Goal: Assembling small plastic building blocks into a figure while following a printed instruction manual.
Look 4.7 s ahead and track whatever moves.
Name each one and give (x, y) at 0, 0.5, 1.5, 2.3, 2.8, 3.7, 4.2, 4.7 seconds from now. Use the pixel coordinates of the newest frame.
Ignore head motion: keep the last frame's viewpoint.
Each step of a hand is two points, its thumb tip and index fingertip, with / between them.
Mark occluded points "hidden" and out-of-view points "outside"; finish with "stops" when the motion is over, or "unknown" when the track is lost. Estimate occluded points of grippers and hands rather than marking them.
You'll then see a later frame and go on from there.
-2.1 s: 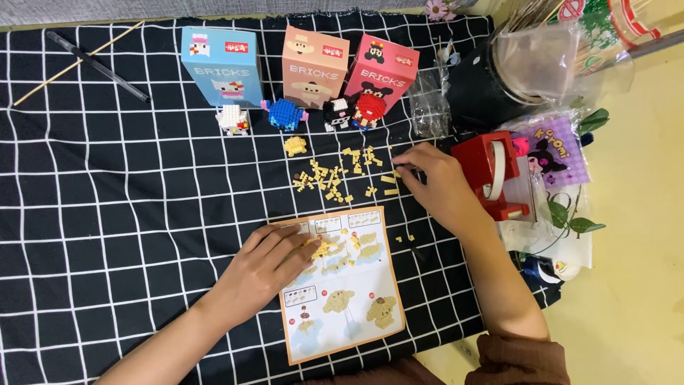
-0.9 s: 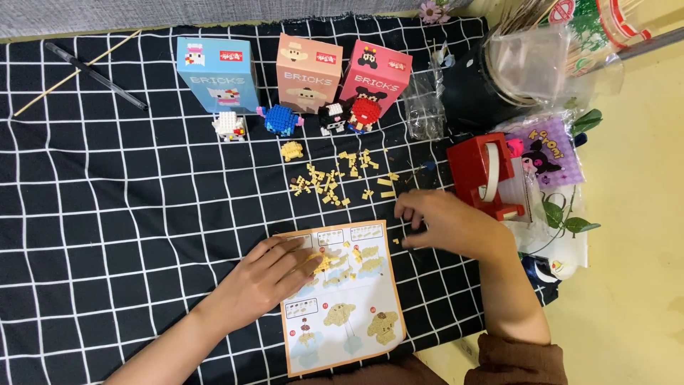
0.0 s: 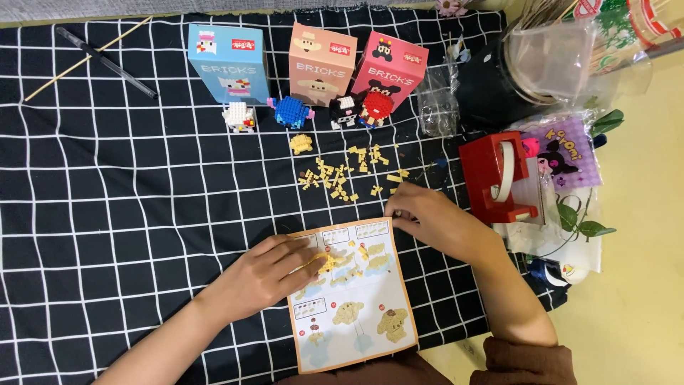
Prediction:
partly built flat yellow brick assembly: (328, 261) (323, 253) (314, 251) (303, 254) (307, 255) (312, 245) (312, 249) (317, 249)
left hand: (313, 276)/(322, 261) (319, 263)/(316, 252) (309, 262)/(308, 242) (308, 262)/(302, 248) (307, 261)/(302, 259) (306, 262)/(304, 267) (308, 262)/(306, 265) (314, 262)/(309, 253)
right hand: (392, 225)/(390, 228) (322, 190)/(320, 187) (342, 197)/(341, 199) (312, 257)/(315, 261) (318, 255)/(317, 256) (320, 250)/(317, 240) (319, 250)/(312, 238) (360, 274)/(350, 270)

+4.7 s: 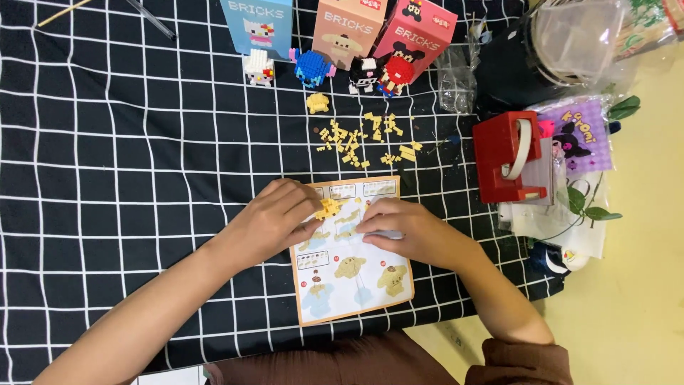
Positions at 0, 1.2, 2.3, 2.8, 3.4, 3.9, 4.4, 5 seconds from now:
left hand: (323, 221)/(318, 211) (319, 219)/(315, 217) (320, 225)/(325, 213) (322, 222)/(325, 193) stops
right hand: (367, 238)/(357, 234) (380, 206)/(374, 206) (380, 203)/(376, 203) (384, 200)/(375, 201) (382, 203)/(374, 203) (379, 201)/(372, 198) (386, 192)/(378, 194) (371, 199)/(375, 205)

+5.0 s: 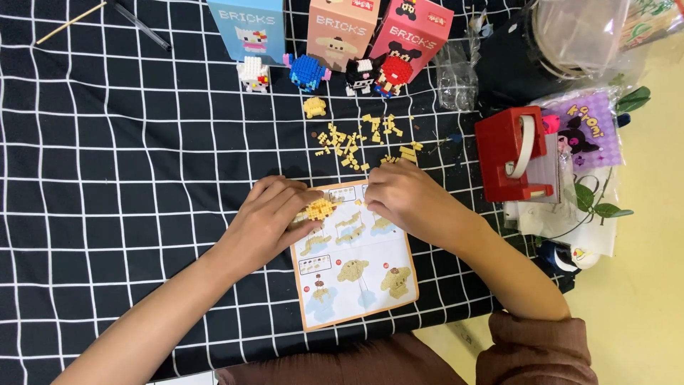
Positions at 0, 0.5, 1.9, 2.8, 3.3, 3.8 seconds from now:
right hand: (371, 202)/(376, 208) (372, 200)/(375, 204) (373, 199)/(379, 205) (381, 161)/(379, 162) (371, 142)/(369, 141) (374, 145)/(374, 143)

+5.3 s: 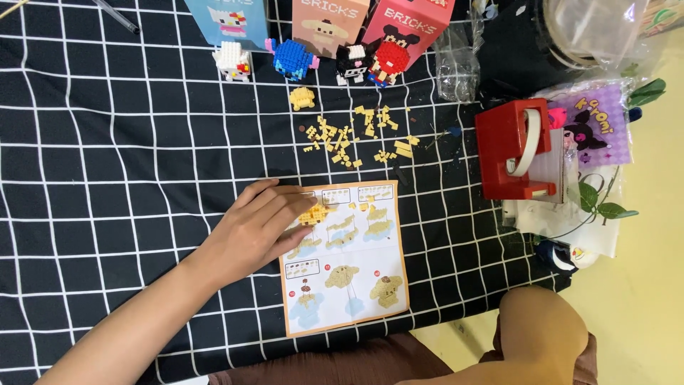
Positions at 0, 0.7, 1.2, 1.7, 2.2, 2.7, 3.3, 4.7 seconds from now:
partly built flat yellow brick assembly: (313, 215) (316, 214) (315, 213) (314, 215) (313, 215) (312, 214) (311, 211) (298, 211)
left hand: (313, 229)/(312, 207) (312, 227)/(310, 217) (310, 227)/(311, 217) (309, 227)/(312, 208) (310, 231)/(311, 205) (308, 230)/(308, 202) (296, 217)/(307, 203) (289, 215)/(297, 189)

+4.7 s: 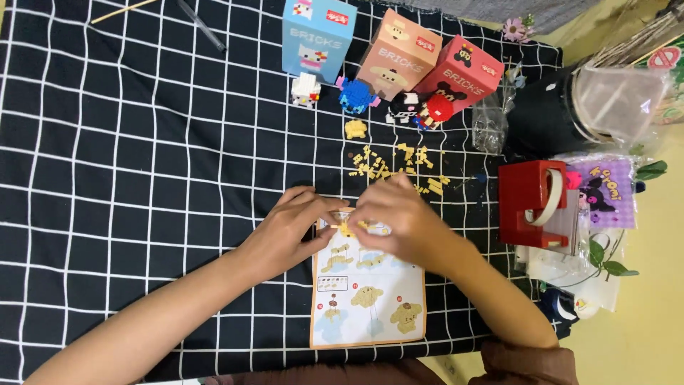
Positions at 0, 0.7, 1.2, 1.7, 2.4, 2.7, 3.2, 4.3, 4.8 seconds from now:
left hand: (333, 229)/(347, 207) (331, 231)/(342, 190) (330, 233)/(339, 189) (333, 233)/(342, 209) (333, 228)/(340, 222) (331, 227)/(341, 222) (331, 227)/(341, 222) (346, 238)/(351, 224) (344, 240)/(349, 226)
right hand: (350, 228)/(351, 230) (342, 227)/(343, 229) (339, 231)/(338, 232) (351, 224)/(340, 214) (385, 168)/(383, 168) (390, 160)/(388, 160) (382, 156)/(379, 153) (386, 227)/(388, 226) (385, 255)/(388, 254)

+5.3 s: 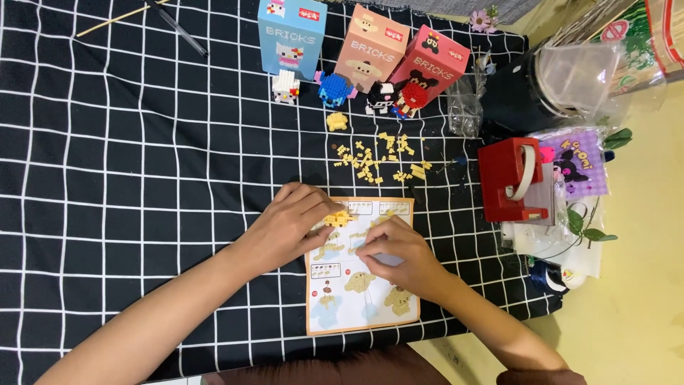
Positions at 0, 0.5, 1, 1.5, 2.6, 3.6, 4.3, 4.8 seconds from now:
right hand: (362, 257)/(360, 257) (362, 254)/(363, 258) (355, 218)/(353, 217) (355, 218)/(352, 217) (356, 217)/(352, 218) (401, 206)/(393, 202) (389, 227)/(383, 221) (396, 240)/(395, 232)

